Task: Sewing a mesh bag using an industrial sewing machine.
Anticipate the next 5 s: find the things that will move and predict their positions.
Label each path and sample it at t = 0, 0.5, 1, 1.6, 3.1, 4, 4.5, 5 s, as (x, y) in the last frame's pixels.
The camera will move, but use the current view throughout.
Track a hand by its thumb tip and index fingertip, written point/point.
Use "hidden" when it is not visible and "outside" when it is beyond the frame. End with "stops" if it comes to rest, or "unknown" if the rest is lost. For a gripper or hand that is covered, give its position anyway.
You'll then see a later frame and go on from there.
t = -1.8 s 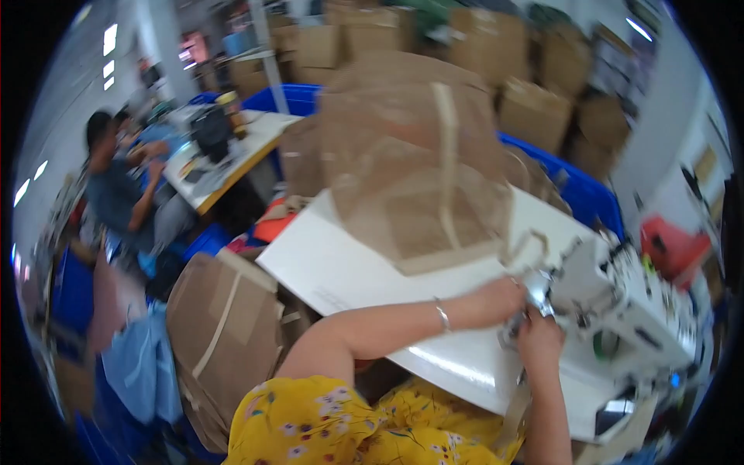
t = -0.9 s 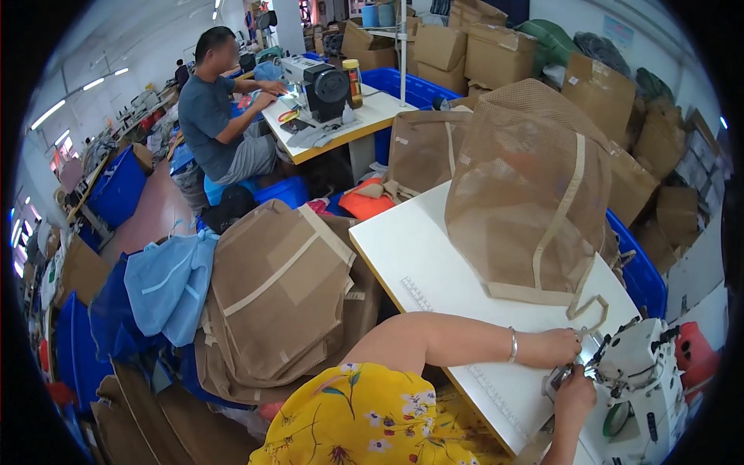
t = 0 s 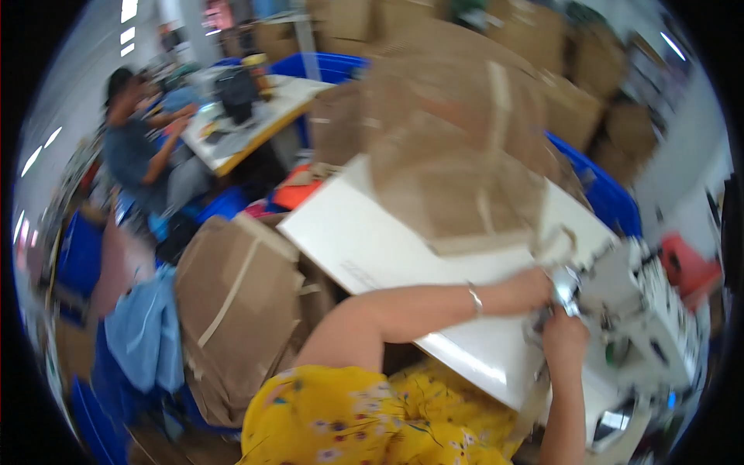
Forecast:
beige binding tape: (556, 293) (549, 299) (543, 287) (538, 296) stops
thread snips: hidden (560, 322) (540, 309) (535, 309) (548, 310) (549, 310) stops
left hand: (537, 298)/(536, 299) (538, 295)/(540, 295) (537, 287)/(537, 285) (530, 296)/(536, 291) (532, 284)/(532, 286) (530, 288)/(541, 288) stops

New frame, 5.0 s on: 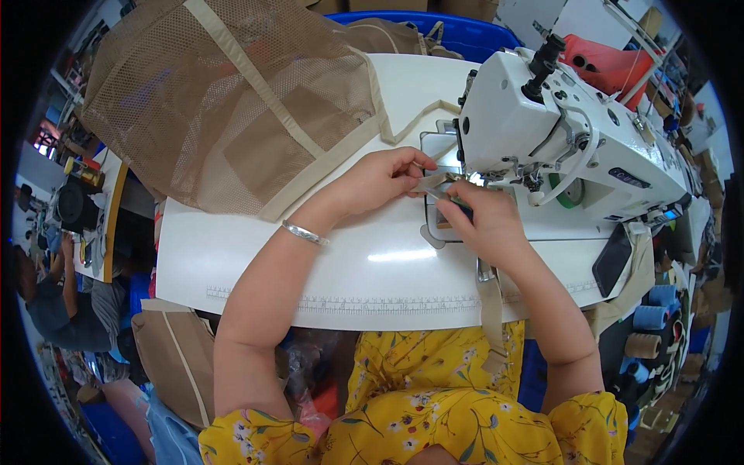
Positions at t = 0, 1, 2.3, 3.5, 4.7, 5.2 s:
beige binding tape: (430, 181) (420, 168) (446, 166) (445, 171) (459, 175) (459, 175)
thread snips: (455, 201) (544, 222) stops
left hand: (417, 185)/(434, 171) (414, 178)/(416, 173) (429, 164)/(430, 159) (422, 181)/(424, 172) (451, 183)/(443, 176) (454, 179)/(445, 174)
right hand: (441, 207)/(450, 202) (438, 192)/(436, 188) (555, 244)/(552, 235) (510, 233)/(506, 224) (509, 244)/(505, 236) (505, 245)/(503, 237)

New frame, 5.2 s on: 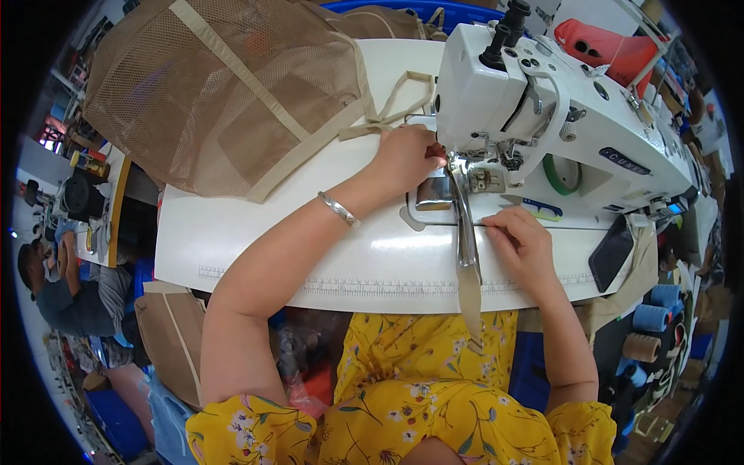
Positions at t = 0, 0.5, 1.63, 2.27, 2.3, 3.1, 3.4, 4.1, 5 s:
beige binding tape: (449, 158) (447, 160) (430, 155) (425, 151) (426, 151) (438, 152) (441, 149) (456, 165) (444, 157)
left hand: (443, 163)/(434, 157) (439, 167)/(431, 161) (417, 149)/(418, 147) (419, 151)/(422, 147) (419, 150)/(422, 147) (418, 141)/(429, 143) (426, 145)/(433, 137) (443, 171)/(441, 168) (432, 160)/(434, 153)
right hand: (494, 231)/(492, 222) (492, 226)/(490, 217) (457, 185)/(449, 163) (444, 175)/(443, 168) (443, 175)/(441, 167) (457, 190)/(454, 183) (458, 189)/(459, 184) (486, 206)/(480, 193) (481, 187)/(478, 165)

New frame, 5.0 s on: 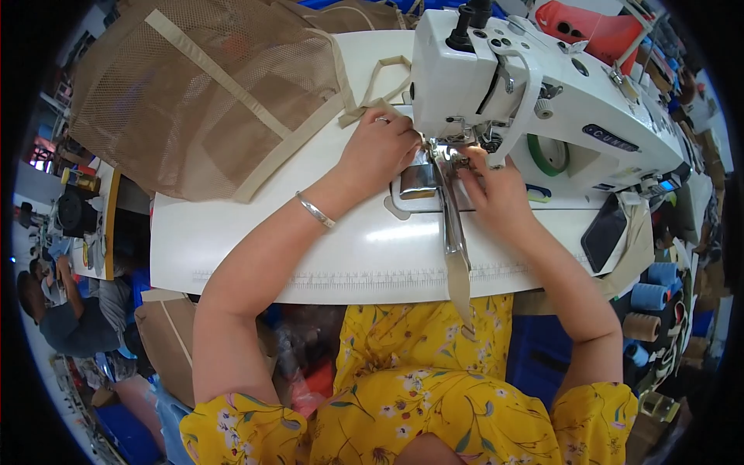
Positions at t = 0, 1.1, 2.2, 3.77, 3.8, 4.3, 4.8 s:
beige binding tape: (427, 144) (426, 144) (425, 144) (422, 139) (422, 138) (417, 126) (418, 133)
left hand: (415, 148)/(417, 141) (417, 151)/(410, 144) (412, 153)/(413, 147) (415, 248)/(420, 236) (410, 236)/(414, 224) (401, 94)/(405, 92) (415, 112)/(418, 107)
right hand: (466, 173)/(461, 150) (445, 148)/(448, 146) (440, 154)/(445, 149) (456, 272)/(476, 273) (459, 266)/(475, 270) (471, 291)/(490, 297) (477, 334)/(510, 333)

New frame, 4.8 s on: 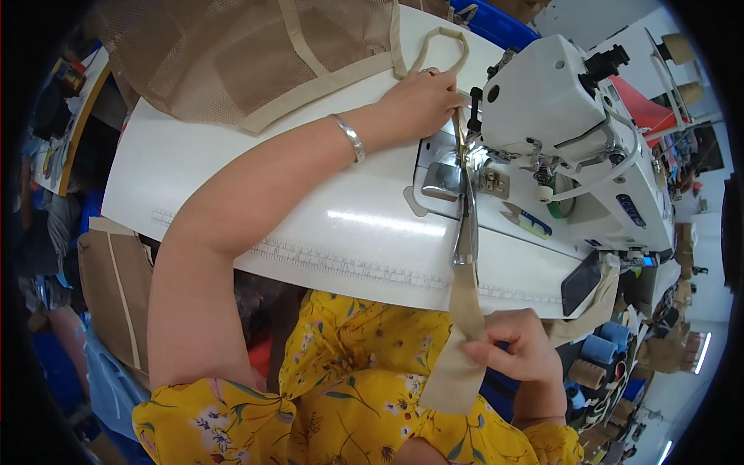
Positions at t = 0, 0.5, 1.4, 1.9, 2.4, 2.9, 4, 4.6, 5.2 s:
beige binding tape: (459, 133) (464, 150) (467, 142) (466, 143) (462, 144) (463, 140) (463, 158) stops
left hand: (450, 110)/(454, 105) (449, 138)/(455, 139) (435, 147)/(445, 144) (434, 152)/(450, 142) (442, 158)/(445, 151) (433, 153)/(453, 149) (433, 158)/(433, 151) stops
right hand: (466, 351)/(494, 355) (461, 354)/(490, 366) (455, 359)/(468, 360) (441, 337)/(473, 342) (448, 295)/(461, 304) (452, 324)/(468, 331) (446, 324)/(460, 330) stops

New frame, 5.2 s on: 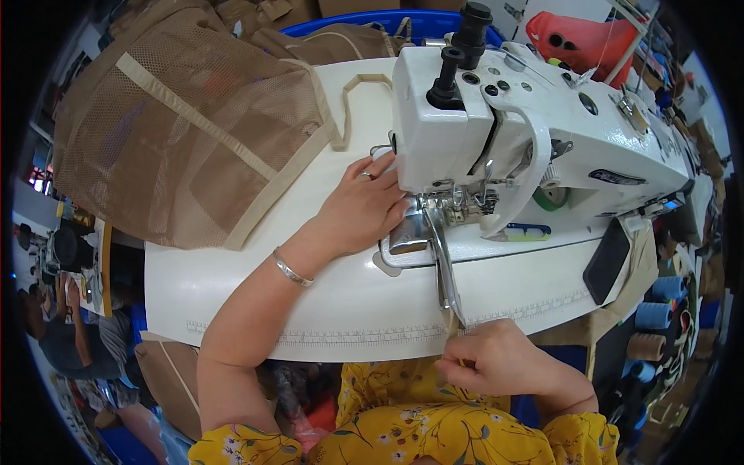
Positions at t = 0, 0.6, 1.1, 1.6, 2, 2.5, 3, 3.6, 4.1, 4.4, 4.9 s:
beige binding tape: (422, 202) (418, 205) (420, 204) (421, 204) (426, 202) (423, 186) (424, 174) (421, 174) (421, 177) (411, 174) (412, 171)
left hand: (401, 207)/(403, 194) (401, 205)/(394, 195) (399, 206)/(396, 199) (402, 203)/(401, 185) (404, 200)/(400, 184) (407, 196)/(409, 162) (413, 192)/(418, 172) (406, 196)/(409, 161) (390, 207)/(397, 189) (379, 195)/(385, 163) (380, 187)/(384, 151)
right hand: (442, 367)/(463, 365) (468, 286)/(474, 280) (447, 228)/(437, 207) (450, 225)/(436, 209) (455, 227)/(440, 206) (466, 224)/(444, 205) (470, 217)/(447, 201) (478, 215)/(451, 202) stops

